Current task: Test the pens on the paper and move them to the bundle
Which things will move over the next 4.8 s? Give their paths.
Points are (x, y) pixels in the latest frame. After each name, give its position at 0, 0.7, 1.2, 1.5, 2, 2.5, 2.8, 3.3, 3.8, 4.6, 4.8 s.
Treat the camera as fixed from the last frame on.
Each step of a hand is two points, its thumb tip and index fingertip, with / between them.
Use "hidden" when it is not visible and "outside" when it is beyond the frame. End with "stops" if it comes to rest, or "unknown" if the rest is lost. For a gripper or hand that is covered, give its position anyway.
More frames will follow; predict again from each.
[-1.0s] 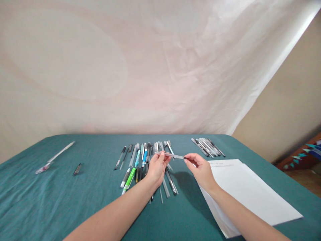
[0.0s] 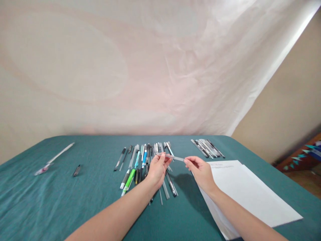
right hand: (187, 161)/(185, 160) (188, 163)/(184, 161) (188, 165)/(183, 162) (187, 164)/(184, 162) (188, 164)/(184, 162) (187, 164)/(187, 170) (189, 160)/(185, 167) (187, 162)/(185, 166) (187, 163)/(184, 164) (187, 163)/(185, 168) (188, 161)/(186, 172)

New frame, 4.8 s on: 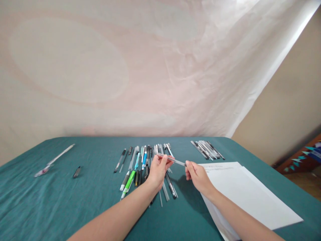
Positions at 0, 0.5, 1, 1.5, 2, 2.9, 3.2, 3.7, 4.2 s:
right hand: (187, 163)/(186, 173) (186, 163)/(185, 168) (185, 164)/(184, 167) (186, 163)/(185, 168) (187, 162)/(185, 169) (187, 163)/(185, 174) (187, 163)/(185, 170) (187, 163)/(186, 169) (184, 166)/(182, 163)

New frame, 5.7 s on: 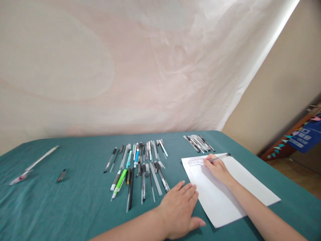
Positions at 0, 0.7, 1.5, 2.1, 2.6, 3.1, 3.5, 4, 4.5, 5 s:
clear pen with black end: (217, 158) (217, 159) (217, 159) (216, 159) (220, 158) (221, 161) (217, 162) (212, 165) (210, 167) (210, 169)
clear pen cap: (161, 165) (161, 165) (161, 165) (161, 165) (161, 165) (164, 166) (167, 163) (189, 181) (192, 189) (192, 188)
right hand: (205, 160)/(207, 164) (205, 161)/(207, 165) (205, 161)/(207, 165) (206, 161)/(207, 165) (206, 159)/(207, 163) (209, 158)/(206, 158) (208, 157)/(204, 158) (205, 164)/(204, 164) (204, 168)/(202, 167) (204, 170)/(201, 171)

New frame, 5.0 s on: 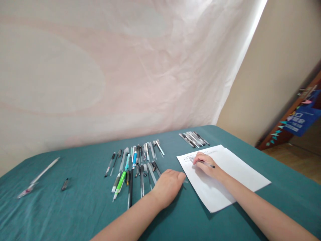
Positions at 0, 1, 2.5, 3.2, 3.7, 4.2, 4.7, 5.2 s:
clear pen with black end: (203, 163) (204, 163) (203, 165) (205, 159) (205, 156) (206, 155) (203, 165) (200, 166)
clear pen cap: (185, 181) (185, 181) (185, 181) (184, 182) (185, 182) (184, 182) (179, 170) (179, 172)
left hand: (184, 182)/(183, 182) (184, 182)/(182, 183) (183, 182)/(182, 183) (183, 182)/(182, 183) (183, 182)/(182, 183) (183, 182)/(182, 184) (177, 173)/(177, 171) (179, 175)/(180, 174)
right hand: (198, 164)/(194, 165) (195, 162)/(190, 161) (196, 162)/(192, 168) (196, 160)/(193, 157) (197, 155)/(199, 161) (198, 153)/(199, 161) (191, 164)/(192, 173) (189, 165)/(190, 174)

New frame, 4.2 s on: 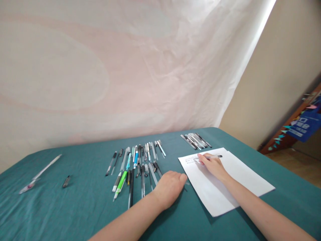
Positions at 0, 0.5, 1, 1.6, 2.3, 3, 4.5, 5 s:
clear pen with black end: (209, 157) (207, 167) (203, 168) (203, 170) (202, 168) (202, 168) (205, 138) (199, 139)
clear pen cap: (187, 183) (181, 171) (182, 173) (182, 174) (183, 176) (183, 175) (200, 135) hidden
left hand: (185, 184)/(184, 185) (179, 174)/(179, 172) (181, 177)/(182, 175) (183, 177)/(184, 176) (186, 178)/(187, 178) (186, 176)/(187, 178) (182, 182)/(178, 184) (182, 183)/(178, 184)
right hand: (200, 155)/(202, 163) (194, 165)/(195, 175) (191, 166)/(192, 176) (190, 169)/(194, 179) (190, 167)/(195, 183) (190, 166)/(193, 183) (211, 142)/(211, 144) (205, 137)/(206, 134)

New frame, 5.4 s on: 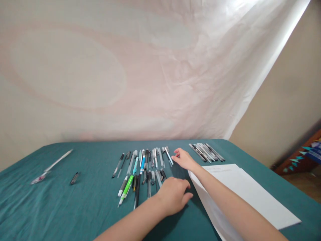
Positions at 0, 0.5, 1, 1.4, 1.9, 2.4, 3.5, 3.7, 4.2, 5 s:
white pen with black clip: (169, 156) (168, 155) (168, 157) (170, 158) (172, 159) (168, 159) (169, 162) (169, 161) (166, 159) (164, 167)
left hand: (192, 195)/(190, 191) (177, 175)/(180, 177) (175, 176)/(178, 179) (175, 177)/(178, 180) (174, 173)/(177, 174) (162, 151)/(163, 153) (147, 142)/(149, 144) (152, 143)/(154, 146) (164, 151)/(166, 154) (163, 155)/(165, 157)
right hand: (173, 156)/(175, 153) (168, 156)/(170, 151) (171, 163)/(171, 156) (172, 166)/(173, 160) (175, 167)/(176, 166) (173, 165)/(171, 166) (179, 170)/(177, 173) (175, 170)/(172, 170) (168, 165)/(169, 167) (172, 155)/(167, 148)

